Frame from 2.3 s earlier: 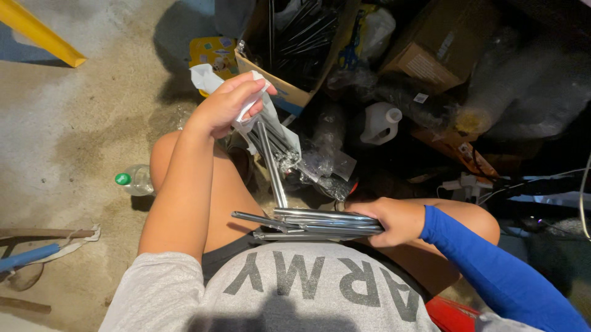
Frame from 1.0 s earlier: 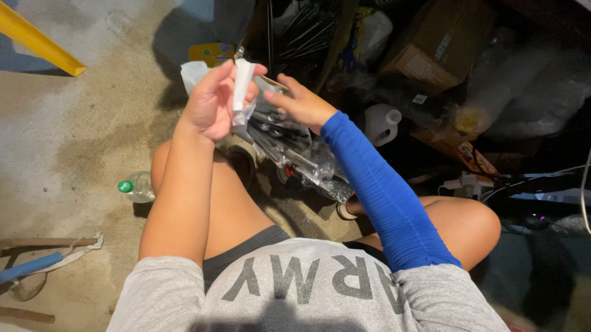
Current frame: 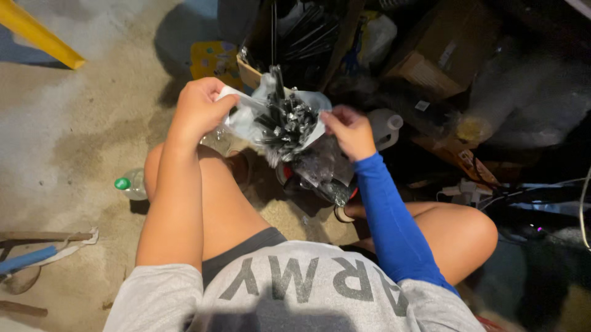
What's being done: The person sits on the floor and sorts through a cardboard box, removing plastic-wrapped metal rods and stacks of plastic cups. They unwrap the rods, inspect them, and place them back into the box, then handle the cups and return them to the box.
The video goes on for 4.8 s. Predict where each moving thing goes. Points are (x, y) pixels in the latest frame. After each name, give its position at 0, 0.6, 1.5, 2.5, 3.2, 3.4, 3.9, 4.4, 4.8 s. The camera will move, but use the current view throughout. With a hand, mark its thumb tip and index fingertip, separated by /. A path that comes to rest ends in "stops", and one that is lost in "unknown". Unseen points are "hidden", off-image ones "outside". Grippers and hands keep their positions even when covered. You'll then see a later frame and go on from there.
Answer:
white plastic carrier bag: (275, 122) (274, 127) (249, 113) (247, 123) (239, 113) (249, 125) (243, 117) (224, 108) (262, 117)
bundle of wrapped rods: (307, 39) (307, 39) (307, 39) (300, 47) (306, 42) (313, 38) (344, 88) (319, 135) (328, 123)
left hand: (236, 96)/(232, 95) (235, 95)/(231, 98) (256, 89)/(256, 91) (243, 79)/(237, 79) (246, 79)/(241, 79) (249, 79)/(244, 80) (248, 69)/(241, 63) (265, 75)/(269, 93) (255, 63)/(259, 85)
right hand: (326, 120)/(326, 119) (348, 121)/(345, 119) (262, 164)/(261, 128) (296, 76)/(285, 52) (305, 45)/(307, 46) (326, 40)/(331, 43) (363, 113)/(361, 81) (333, 147)/(331, 116) (324, 151)/(316, 129)

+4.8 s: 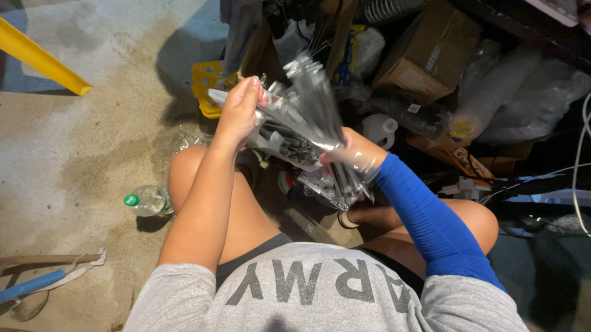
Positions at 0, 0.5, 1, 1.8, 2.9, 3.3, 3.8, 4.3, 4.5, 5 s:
white plastic carrier bag: (263, 129) (211, 122) (261, 135) (259, 136) (248, 121) (232, 123) (228, 107) (249, 129) (246, 130) (213, 110)
bundle of wrapped rods: (325, 129) (319, 145) (303, 143) (325, 146) (316, 142) (295, 137) (293, 116) hidden hidden hidden
bundle of wrapped rods: hidden hidden hidden hidden hidden hidden hidden (298, 52) (298, 52) (301, 64)
left hand: (255, 80)/(259, 100) (275, 99)/(265, 107) (280, 95)/(266, 107) (267, 86)/(272, 90) (271, 96)/(296, 88) (252, 75)/(279, 66) (247, 74)/(267, 56) (240, 106)/(237, 93) (241, 114)/(243, 104) (249, 109)/(253, 98)
right hand: (323, 157)/(314, 137) (324, 146)/(302, 156) (299, 174)/(297, 164) (331, 177)/(334, 157) (322, 148)/(322, 134) (270, 136)/(272, 104) (328, 103)/(331, 85) (304, 90)/(306, 76) (264, 76)/(264, 79) (276, 95)/(279, 85)

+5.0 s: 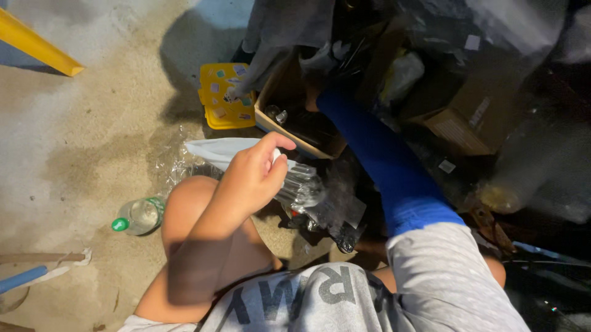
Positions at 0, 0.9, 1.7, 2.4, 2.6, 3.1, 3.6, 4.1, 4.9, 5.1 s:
white plastic carrier bag: (240, 157) (234, 155) (238, 161) (281, 178) (283, 175) (263, 172) (233, 166) stops
bundle of wrapped rods: (337, 78) (326, 77) (391, 106) (419, 173) (364, 213) (347, 187) (336, 179) (327, 161) (347, 237) hidden
left hand: (283, 161)/(289, 147) (282, 148)/(288, 136) (284, 128)/(287, 116) (306, 149)/(305, 103) (302, 149)/(300, 102) (296, 141)/(296, 98) (279, 139)/(282, 100) (282, 133)/(282, 98) (295, 140)/(296, 112) (278, 141)/(279, 113)
right hand: (300, 100)/(304, 87) (326, 91)/(321, 72) (357, 83)/(363, 84) (366, 121)/(360, 117) (300, 167)/(314, 142) (301, 189)/(307, 150) (344, 181)/(364, 139) (347, 154)/(349, 116) (337, 133)/(345, 108) (365, 140)/(370, 115)

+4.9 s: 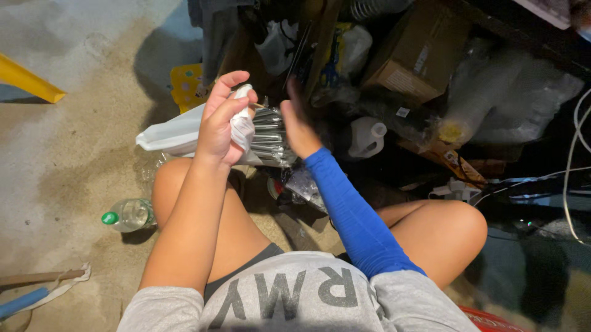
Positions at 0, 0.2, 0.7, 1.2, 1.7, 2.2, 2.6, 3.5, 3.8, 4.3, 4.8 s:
white plastic carrier bag: (199, 132) (196, 132) (204, 142) (217, 135) (202, 135) (235, 148) (227, 143) (270, 154) (261, 147) (261, 128) (264, 123)
small white bag of wrapped rods: (277, 46) (277, 46) (277, 46) (278, 63) (285, 62) (310, 32) (404, 22) (308, 132) (290, 119) (301, 141) (313, 144)
black cable: hidden hidden hidden hidden hidden hidden hidden hidden hidden (336, 95) (350, 83)
left hand: (244, 101)/(242, 78) (229, 103)/(227, 80) (200, 114)/(204, 94) (232, 116)/(238, 106) (247, 117)/(252, 108) (268, 110)/(257, 94) (277, 112)/(273, 99) (311, 132)/(319, 120) (285, 133)/(289, 127) (283, 136)/(293, 132) (304, 157)/(313, 142)
right hand: (293, 106)/(297, 86) (317, 108)/(320, 88) (288, 104)/(291, 85) (283, 74)/(284, 66) (313, 55)/(317, 53) outside outside (345, 122)/(340, 109) (348, 82)/(342, 84) (327, 101)/(313, 107) (356, 84)/(338, 86)

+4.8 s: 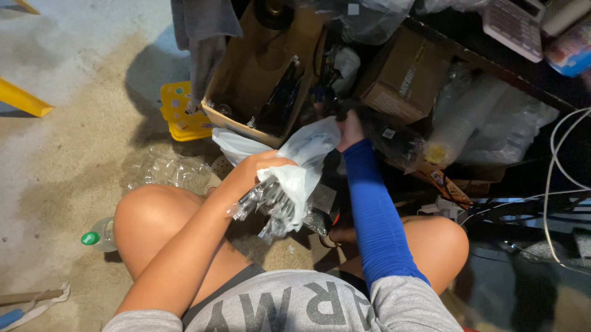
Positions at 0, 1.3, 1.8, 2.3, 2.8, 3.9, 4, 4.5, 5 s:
white plastic carrier bag: (242, 152) (246, 176) (242, 201) (216, 184) (187, 185) (179, 173) (171, 170) (148, 173) (128, 168)
small white bag of wrapped rods: (291, 175) (283, 165) (341, 167) (369, 185) (309, 158) (237, 203) (236, 196) (213, 182) (194, 179)
black cable: (337, 103) (413, 96) stops
left hand: (283, 186)/(293, 170) (273, 172)/(276, 168) (272, 188)/(272, 146) (241, 175)/(228, 123) (232, 172)/(202, 117) (202, 173)/(198, 115) (200, 173)/(201, 116) (129, 164)/(136, 107) (174, 180)/(184, 129)
right hand: (346, 103)/(327, 105) (287, 204)/(310, 128) (333, 163)/(347, 146) (410, 176)/(404, 163) (351, 150)/(341, 139) (254, 267)/(256, 190) (251, 260)/(221, 202) (258, 221)/(230, 194) (200, 211)/(192, 196)

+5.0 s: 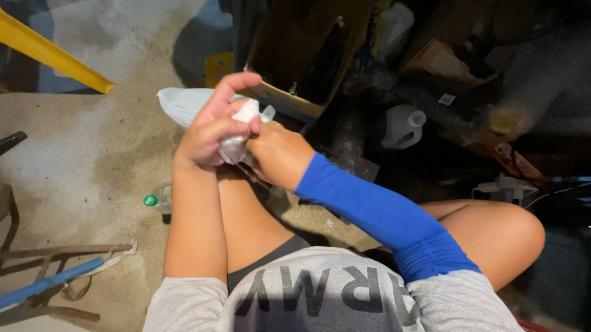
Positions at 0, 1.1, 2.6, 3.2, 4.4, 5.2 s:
white plastic carrier bag: (199, 111) (269, 126) (274, 151) (257, 127) (228, 133) (213, 119)
small white bag of wrapped rods: (254, 129) (268, 128) (299, 203) (307, 154) hidden hidden
left hand: (240, 124)/(248, 75) (231, 103)/(230, 68) (312, 161)/(304, 166) (299, 141)/(290, 153) (246, 97)/(272, 88) (236, 109)/(256, 107)
right hand: (258, 161)/(251, 146) (344, 128)/(341, 132) (318, 76)/(300, 59) (276, 89)/(269, 80) (296, 125)/(323, 72) (300, 167)/(302, 166)

